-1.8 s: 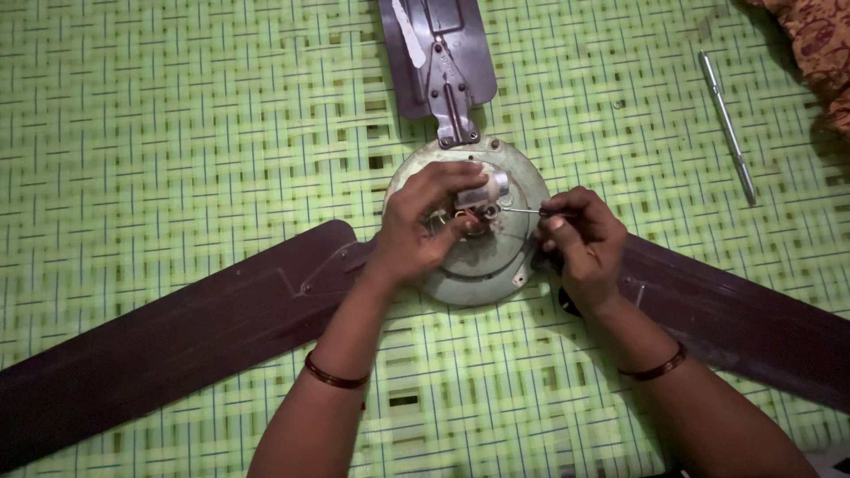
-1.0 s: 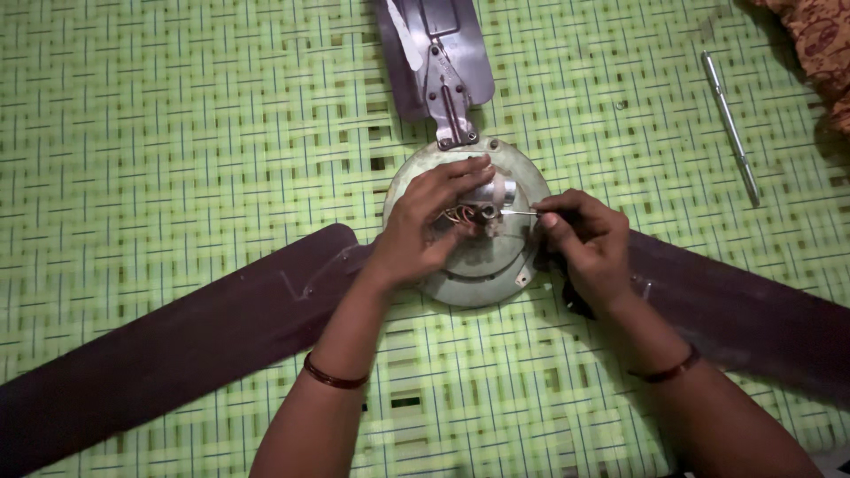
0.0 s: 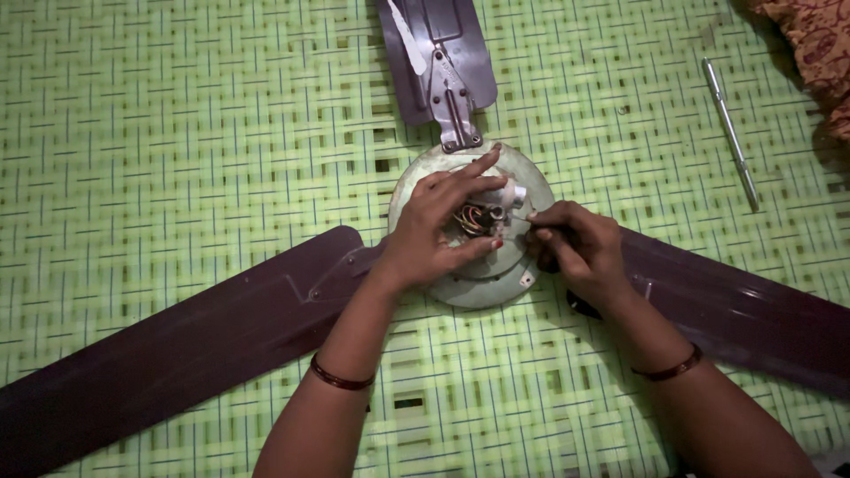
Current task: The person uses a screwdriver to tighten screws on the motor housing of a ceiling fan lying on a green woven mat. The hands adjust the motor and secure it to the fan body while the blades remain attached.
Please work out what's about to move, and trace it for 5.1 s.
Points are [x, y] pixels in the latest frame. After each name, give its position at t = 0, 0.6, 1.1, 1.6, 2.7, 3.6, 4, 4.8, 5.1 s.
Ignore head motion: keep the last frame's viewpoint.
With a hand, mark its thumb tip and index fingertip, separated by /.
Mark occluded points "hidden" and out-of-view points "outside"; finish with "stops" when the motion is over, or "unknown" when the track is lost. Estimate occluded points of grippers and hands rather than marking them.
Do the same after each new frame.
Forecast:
left hand: [497, 250]/[501, 182] [496, 247]/[505, 180] [494, 244]/[488, 164] [493, 247]/[491, 166] [488, 243]/[489, 167] [498, 248]/[479, 168] [500, 249]/[482, 171] [499, 242]/[476, 169] [482, 239]/[467, 168]
right hand: [544, 227]/[534, 223] [545, 231]/[537, 226] [545, 230]/[542, 221] [543, 232]/[535, 228] [537, 232]/[528, 231] [534, 238]/[524, 195] [533, 240]/[520, 193] [553, 227]/[548, 208] [560, 225]/[553, 204]

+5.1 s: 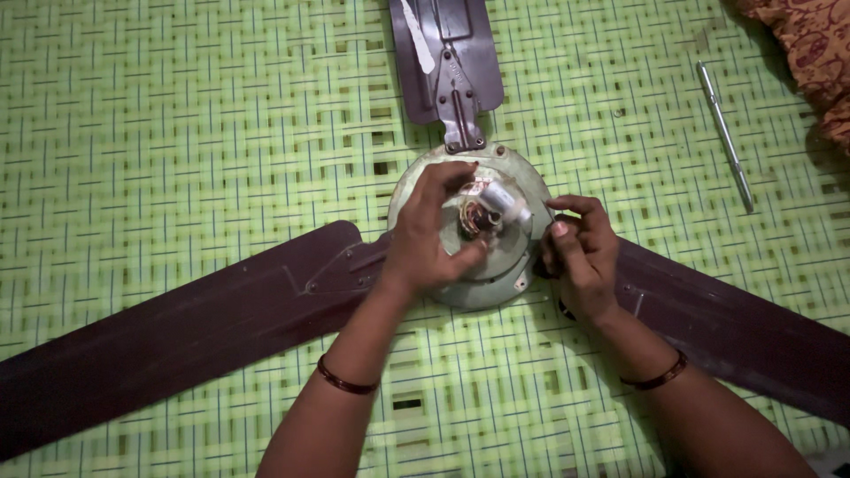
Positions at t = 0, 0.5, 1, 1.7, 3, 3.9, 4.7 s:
small black-handled screwdriver: [555, 223] [555, 223] [547, 234] [553, 225] [567, 226] [572, 228] [551, 263]
silver cylindrical fan capacitor: [503, 203] [481, 248] [475, 245] [479, 245] stops
left hand: [482, 239]/[468, 168] [469, 199]/[439, 153] [467, 200]/[463, 185] [489, 232]/[477, 194] [460, 202]/[468, 187] [469, 207]/[473, 189] [472, 211]/[476, 191]
right hand: [559, 226]/[552, 205] [557, 227]/[553, 206] [537, 238]/[534, 231] [546, 227]/[553, 221] [578, 226]/[572, 225] [577, 228]/[576, 228] [535, 252]/[547, 244]

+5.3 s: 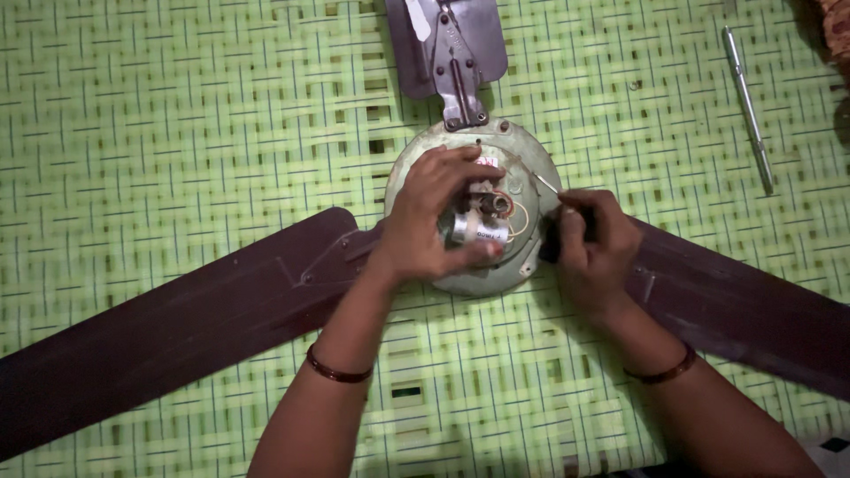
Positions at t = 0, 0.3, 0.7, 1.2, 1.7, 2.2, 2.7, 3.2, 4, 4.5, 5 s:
three-blade ceiling fan: [474, 207] [474, 208] [477, 211] [480, 212] [487, 201] [493, 179] [470, 171] [482, 180] [480, 197] stops
small black-handled screwdriver: [564, 198] [551, 200] [551, 170] [553, 168] [558, 164] [562, 145] [567, 157] [556, 177] [562, 199] [573, 191] [542, 216]
silver cylindrical fan capacitor: [481, 228] [480, 229] [484, 235] [486, 234] [494, 224] [499, 198] [469, 195] [486, 209] [487, 224] [487, 226] [480, 224]
left hand: [501, 252]/[495, 175] [506, 257]/[496, 176] [477, 202]/[476, 138] [468, 181]/[461, 117] [465, 164]/[461, 114] [478, 156]/[470, 104] [468, 201]/[443, 157] [517, 223]/[471, 160] [520, 235]/[463, 180] [520, 234]/[463, 183] [507, 237]/[463, 180]
right hand: [573, 209]/[567, 198] [551, 213]/[542, 191] [533, 208]/[540, 161] [531, 206]/[548, 154] [539, 200]/[553, 151] [536, 182]/[555, 136] [574, 163]/[568, 148] [559, 178]/[558, 169] [556, 195]/[559, 198] [578, 191]/[583, 186] [535, 211]/[545, 217]

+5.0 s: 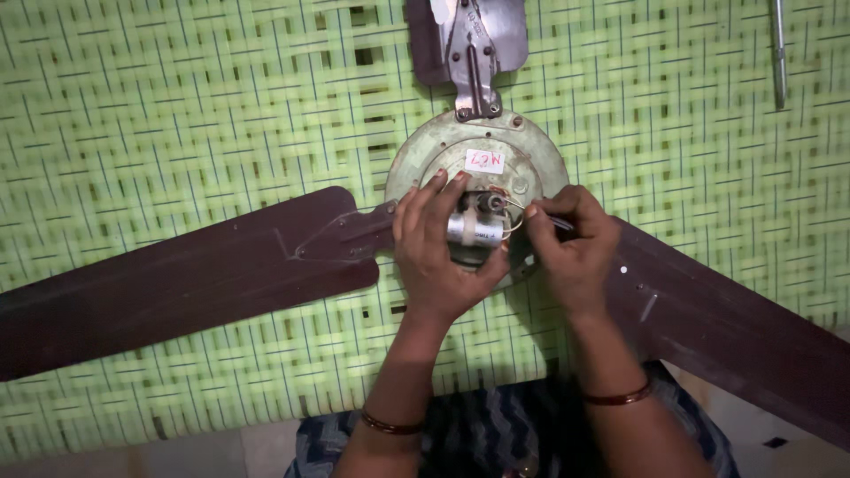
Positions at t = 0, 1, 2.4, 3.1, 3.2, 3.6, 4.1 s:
small black-handled screwdriver: [541, 215] [536, 214] [530, 216] [537, 205] [535, 213] [575, 221] [570, 193]
silver cylindrical fan capacitor: [474, 228] [472, 226] [461, 212] [459, 214] [460, 214] [464, 220] [460, 198]
left hand: [500, 242]/[461, 180] [496, 242]/[462, 182] [504, 243]/[471, 190] [490, 234]/[471, 193] [489, 233]/[470, 194] [493, 237]/[469, 197] [466, 223]/[416, 187]
right hand: [533, 209]/[543, 216] [524, 205]/[533, 214] [512, 220]/[512, 211] [530, 206]/[518, 204] [515, 213]/[511, 212] [590, 196]/[560, 215] [564, 195]/[564, 182]

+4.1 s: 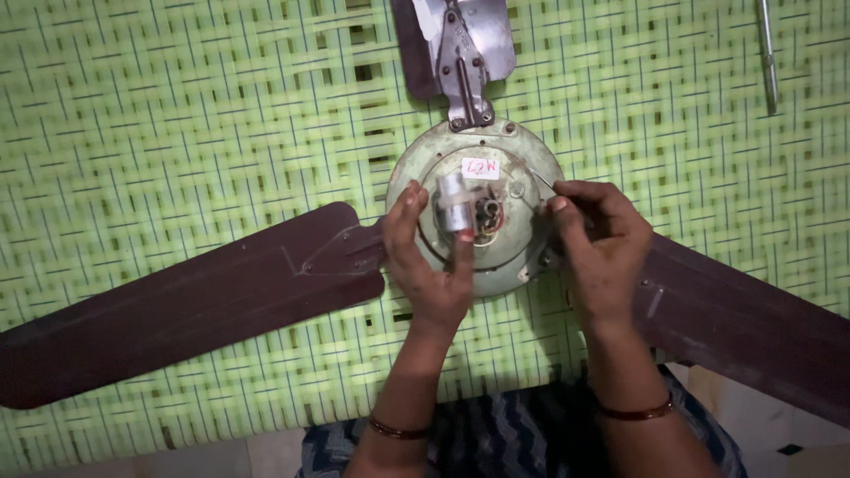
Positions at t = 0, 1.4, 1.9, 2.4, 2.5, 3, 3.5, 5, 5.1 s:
small black-handled screwdriver: [564, 197] [570, 198] [540, 215] [531, 247] [531, 245] [542, 217] [553, 208] [548, 220] [547, 219]
silver cylindrical fan capacitor: [456, 204] [476, 177] [475, 177] [473, 180] [473, 179] [491, 178] stops
left hand: [463, 229]/[412, 195] [467, 221]/[444, 185] [456, 222]/[437, 184] [486, 230]/[446, 189] [480, 229]/[454, 195] [507, 244]/[469, 170] [496, 235]/[480, 188] stops
right hand: [559, 199]/[559, 185] [568, 198]/[565, 195] [532, 217]/[534, 210] [526, 257]/[531, 248] [528, 252]/[531, 243] [543, 222]/[533, 210] [554, 216]/[554, 198] [553, 227]/[543, 205] [557, 238]/[542, 211]

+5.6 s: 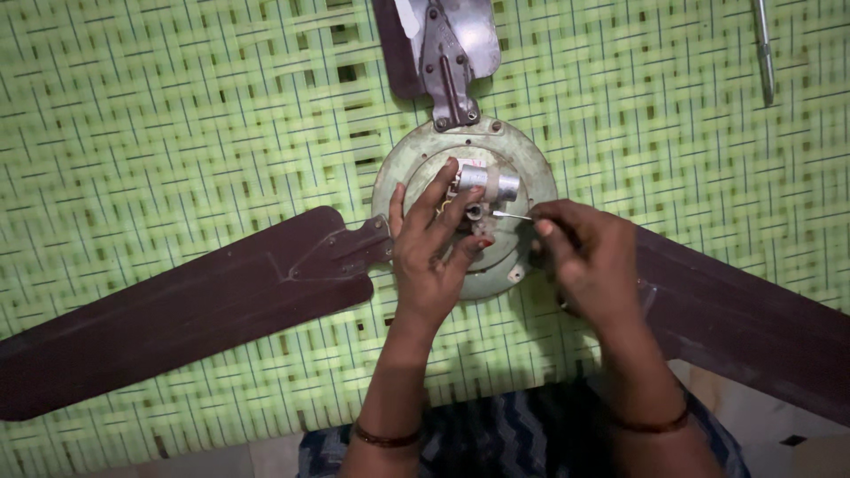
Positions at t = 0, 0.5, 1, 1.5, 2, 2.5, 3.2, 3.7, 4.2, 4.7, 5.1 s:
small black-handled screwdriver: [543, 222] [534, 219] [538, 220] [537, 222] [532, 229] [532, 233] [550, 209] [600, 195] [569, 208] [575, 193] hidden
silver cylindrical fan capacitor: [489, 183] [488, 183] [492, 187] [491, 183] [489, 184] [482, 183] [483, 182] [480, 180] [484, 178] [468, 175] [475, 170]
left hand: [492, 238]/[478, 191] [494, 239]/[478, 191] [494, 238]/[482, 195] [494, 239]/[479, 193] [488, 237]/[478, 191] [486, 234]/[474, 191] [492, 237]/[451, 183] [490, 233]/[444, 179] [473, 232]/[452, 169] [490, 217]/[433, 172] [531, 257]/[441, 164]
right hand: [541, 222]/[533, 212] [523, 221]/[515, 217] [527, 219]/[514, 216] [526, 220]/[515, 219] [527, 229]/[517, 212] [522, 232]/[513, 210] [538, 209]/[546, 187] [598, 191]/[593, 175] [552, 205]/[557, 190] [557, 186]/[567, 169] [553, 234]/[562, 198]

